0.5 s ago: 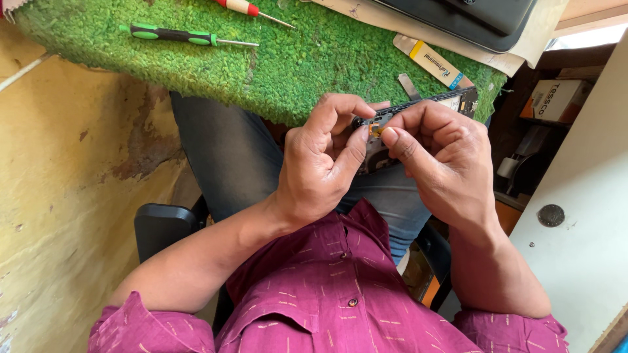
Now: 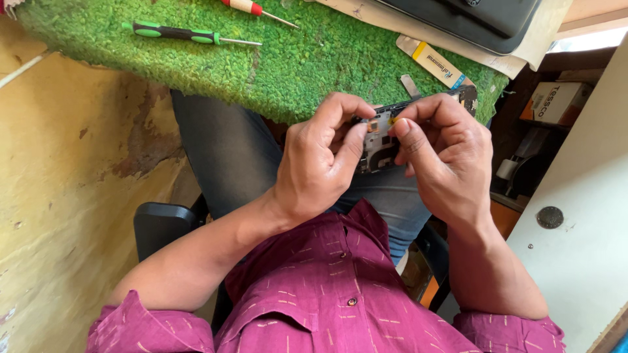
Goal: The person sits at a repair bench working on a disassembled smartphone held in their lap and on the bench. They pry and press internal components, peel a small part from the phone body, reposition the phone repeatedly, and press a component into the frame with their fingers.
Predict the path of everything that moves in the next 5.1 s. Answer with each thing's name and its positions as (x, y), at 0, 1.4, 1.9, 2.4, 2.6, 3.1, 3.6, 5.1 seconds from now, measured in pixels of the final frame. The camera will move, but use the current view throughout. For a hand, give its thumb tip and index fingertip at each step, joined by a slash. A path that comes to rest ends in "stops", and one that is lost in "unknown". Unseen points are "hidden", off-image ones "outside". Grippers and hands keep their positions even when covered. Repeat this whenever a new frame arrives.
small yellow flex component: (392, 122) (370, 128) (370, 129) (372, 126) (373, 127) (372, 131) (373, 131) (369, 135)
left hand: (364, 125)/(366, 109) (366, 138)/(372, 119) (362, 136)/(370, 119) (365, 134)/(372, 119) (367, 133)/(372, 118) (367, 135)/(371, 120) (363, 124)/(370, 105) (362, 122)/(373, 118)
right hand: (399, 123)/(403, 125) (378, 128)/(389, 136) (377, 128)/(390, 136) (377, 127)/(390, 135) (377, 129)/(390, 137) (383, 130)/(393, 139) (375, 134)/(385, 138) (372, 136)/(384, 141)

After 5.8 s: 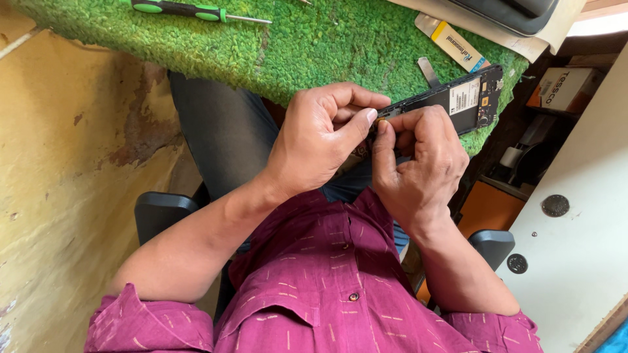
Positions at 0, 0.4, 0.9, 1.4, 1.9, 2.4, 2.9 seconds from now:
disassembled black smartphone: (436, 111) (435, 111) (434, 111) (422, 134) (417, 150) (406, 133) (408, 127)
small yellow flex component: (381, 120) (379, 120) (378, 120) (382, 122) (390, 118) (384, 96) (386, 96)
left hand: (371, 112)/(386, 102) (371, 113)/(387, 103) (371, 113)/(386, 103) (374, 109)/(389, 103) (377, 102)/(379, 95) (391, 115)/(375, 82) (386, 103)/(372, 88)
right hand: (382, 123)/(396, 130) (380, 124)/(394, 131) (377, 123)/(396, 131) (417, 111)/(444, 104) (409, 126)/(420, 113) (409, 108)/(420, 99) (406, 107)/(419, 101)

